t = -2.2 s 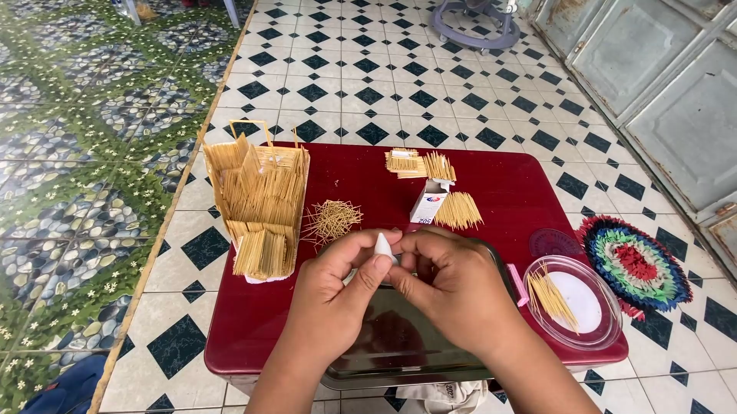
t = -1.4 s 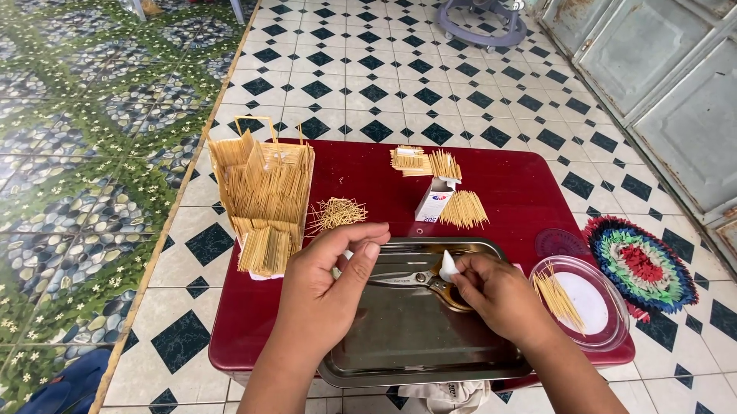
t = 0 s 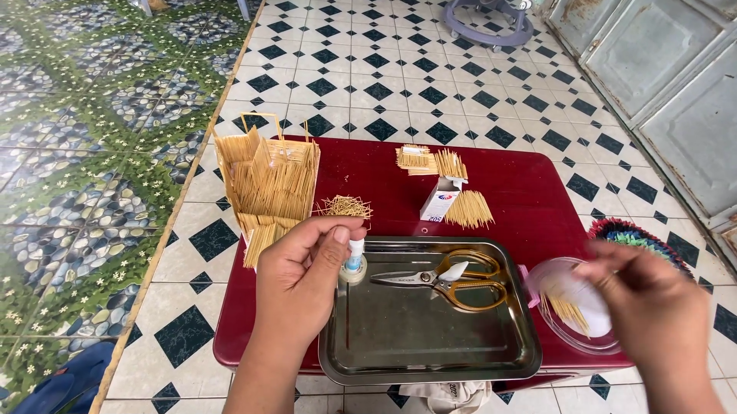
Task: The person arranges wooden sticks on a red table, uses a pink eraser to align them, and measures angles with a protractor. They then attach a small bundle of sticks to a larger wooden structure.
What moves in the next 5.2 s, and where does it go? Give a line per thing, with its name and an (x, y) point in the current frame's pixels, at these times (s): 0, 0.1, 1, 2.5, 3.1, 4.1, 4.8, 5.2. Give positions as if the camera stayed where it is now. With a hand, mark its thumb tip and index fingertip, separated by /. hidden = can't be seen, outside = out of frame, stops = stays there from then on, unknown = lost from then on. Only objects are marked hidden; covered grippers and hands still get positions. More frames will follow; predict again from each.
white cone-shaped cap: (454, 273) (454, 273) (454, 273) (499, 295) (600, 308) (607, 190) (586, 185) (581, 193)
clear plastic protractor: (561, 279) (509, 305) (404, 341) (429, 366) (506, 344) (527, 189) (515, 183) (510, 186)
metal tray: (427, 310) (427, 310) (428, 309) (458, 327) (550, 321) (572, 195) (557, 192) (552, 196)
gold-handled scissors: (443, 281) (443, 281) (443, 281) (485, 303) (585, 312) (601, 206) (580, 200) (575, 207)
white and blue glue bottle: (354, 259) (354, 259) (354, 259) (387, 251) (490, 221) (552, 130) (538, 130) (541, 131)
left hand: (346, 236)/(361, 223) (343, 234)/(357, 224) (317, 285)/(300, 326) (354, 311)/(347, 314) (395, 299)/(390, 296) (383, 297)/(373, 301) stops
right hand: (579, 270)/(588, 263) (527, 307)/(541, 279) (437, 323)/(421, 301) (565, 353)/(546, 345) (670, 393)/(648, 370) (629, 248)/(623, 249) (599, 236)/(599, 243) (575, 247)/(590, 262)

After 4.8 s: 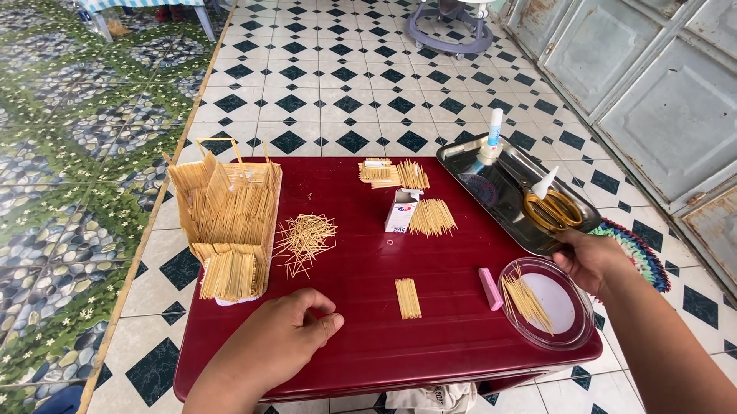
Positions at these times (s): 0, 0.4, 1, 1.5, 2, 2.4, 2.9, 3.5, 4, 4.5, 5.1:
white cone-shaped cap: (544, 185) (537, 193) (533, 198) (529, 203) (530, 208) (530, 214) stops
clear plastic protractor: (478, 187) (471, 191) (465, 193) stops
metal tray: (517, 193) (511, 198) (506, 202) (503, 203) (503, 207) stops
gold-handled scissors: (539, 200) (533, 207) (527, 212) (523, 216) (523, 219) (521, 225) stops
white and blue glue bottle: (493, 136) (493, 137) (494, 151) (495, 152) (497, 156) (502, 160) stops
pink eraser: (489, 287) (489, 287) (489, 287) (482, 288) (472, 289) (464, 290) (453, 288) (439, 286) (431, 292) (435, 293) (418, 282)
small flat bundle of wooden sticks: (408, 298) (408, 298) (408, 298) (408, 298) (408, 298) (408, 298) (408, 298) (408, 298) (411, 298) (415, 301) (385, 292)
left hand: (342, 318)/(335, 321) (340, 319)/(331, 319) (338, 320)/(330, 320) (339, 321)/(330, 320) (339, 321)/(331, 322) (339, 322)/(330, 322) (340, 320)/(333, 319) (366, 309)/(365, 301) (379, 307)/(382, 301) (411, 312)/(401, 295) (386, 296)/(390, 305)
right hand: (559, 234)/(560, 239) (536, 246)/(552, 260) (511, 272)/(519, 266) (484, 267)/(503, 272) (479, 265)/(494, 277) (472, 268)/(491, 282) (443, 289)/(464, 293) (438, 296)/(431, 292) (417, 325)/(412, 279) (416, 332)/(425, 292) (423, 295)/(404, 278)

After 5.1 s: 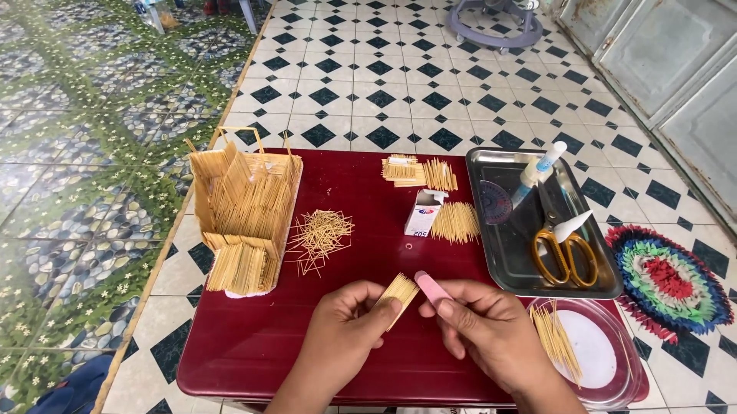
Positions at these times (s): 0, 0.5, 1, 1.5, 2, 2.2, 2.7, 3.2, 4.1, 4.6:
pink eraser: (434, 291) (416, 302) (435, 280) (413, 310) (449, 303) (452, 302) (454, 274) (411, 303) (426, 286) (410, 301)
small flat bundle of wooden sticks: (396, 299) (397, 309) (398, 306) (403, 310) (399, 316) (396, 325) (396, 294) (407, 309) (400, 307) (401, 307)
left hand: (398, 303)/(402, 313) (399, 311)/(406, 322) (398, 310)/(405, 316) (399, 312)/(406, 316) (395, 309)/(401, 319) (394, 312)/(408, 332) (396, 302)/(401, 297) (404, 307)/(413, 315) stops
right hand: (439, 306)/(419, 284) (426, 310)/(423, 325) (436, 296)/(437, 318) (422, 319)/(420, 330) (459, 308)/(430, 306) (462, 305)/(431, 301) (461, 281)/(442, 281) (421, 314)/(421, 330) (432, 301)/(444, 327) (420, 309)/(426, 328)

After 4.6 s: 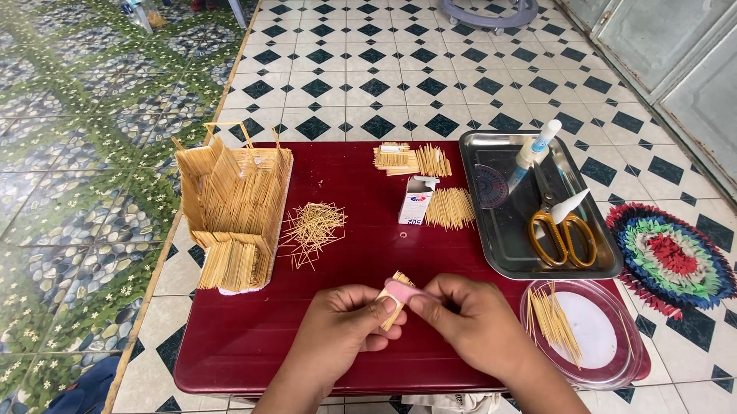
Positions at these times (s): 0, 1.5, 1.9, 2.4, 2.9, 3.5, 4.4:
pink eraser: (404, 292) (412, 286) (428, 273) (444, 261) (446, 305) (441, 311) (446, 307)
small flat bundle of wooden sticks: (393, 299) (397, 316) (394, 314) (392, 299) (393, 294) (398, 313) (394, 305)
left hand: (395, 300)/(402, 308) (399, 316)/(402, 329) (396, 316)/(396, 327) (396, 302)/(396, 312) (402, 298)/(391, 316) (398, 295)/(401, 289) (402, 306)/(399, 312)
right hand: (414, 299)/(421, 318) (421, 301)/(426, 316) (427, 293)/(436, 308) (446, 279)/(436, 281) (402, 311)/(400, 313) (399, 321)/(407, 333) (405, 314)/(407, 323)

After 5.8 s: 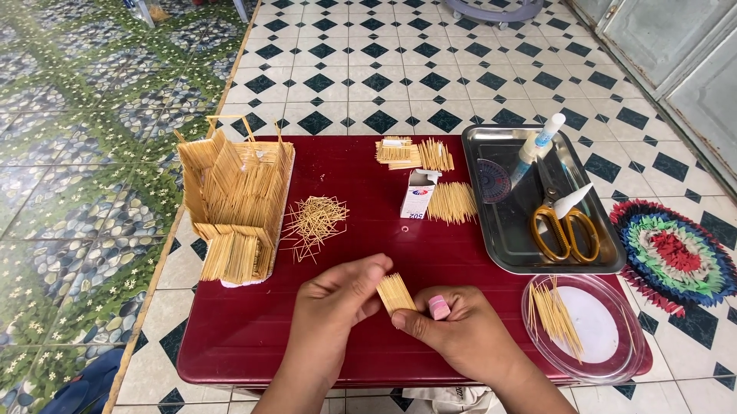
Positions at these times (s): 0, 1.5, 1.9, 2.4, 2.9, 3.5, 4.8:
pink eraser: (439, 307) (456, 288) (458, 291) (473, 307) (473, 311) (469, 308) (471, 288)
small flat bundle of wooden sticks: (396, 298) (404, 290) (403, 291) (412, 295) (411, 297) (408, 297) (378, 272)
left hand: (381, 273)/(388, 262) (407, 297)/(398, 312) (408, 299)/(394, 314) (407, 296)/(405, 288) (399, 294)/(403, 289) (410, 299)/(408, 290) (380, 277)/(368, 297)
right hand: (392, 316)/(415, 335) (411, 296)/(417, 303) (414, 296)/(416, 302) (422, 302)/(419, 287) (424, 301)/(420, 287) (419, 302)/(416, 290) (467, 273)/(486, 297)

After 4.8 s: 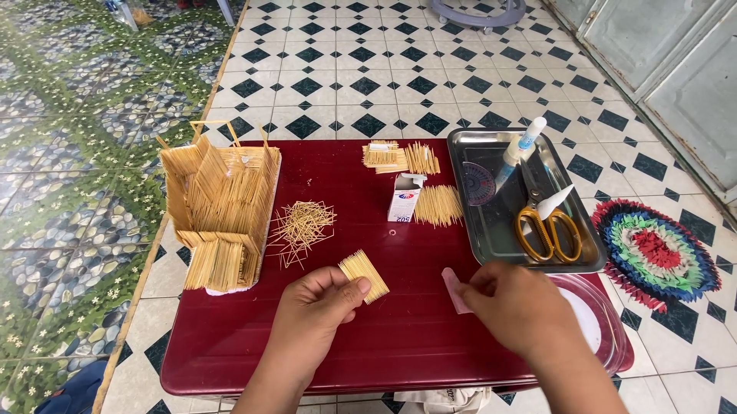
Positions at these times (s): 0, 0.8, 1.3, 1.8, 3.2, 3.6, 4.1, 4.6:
clear plastic protractor: (478, 184) (478, 184) (472, 194) (483, 192) (401, 300) stops
small flat bundle of wooden sticks: (364, 277) (363, 277) (359, 275) (357, 274) (359, 299) stops
left hand: (366, 282)/(354, 302) (368, 282)/(356, 300) (362, 280)/(349, 296) (361, 278)/(352, 292) (367, 286)/(370, 286) stops
right hand: (452, 276)/(472, 300) (465, 177)/(493, 187) (467, 185)/(487, 190) (476, 185)/(498, 171) (413, 292)/(398, 296) stops

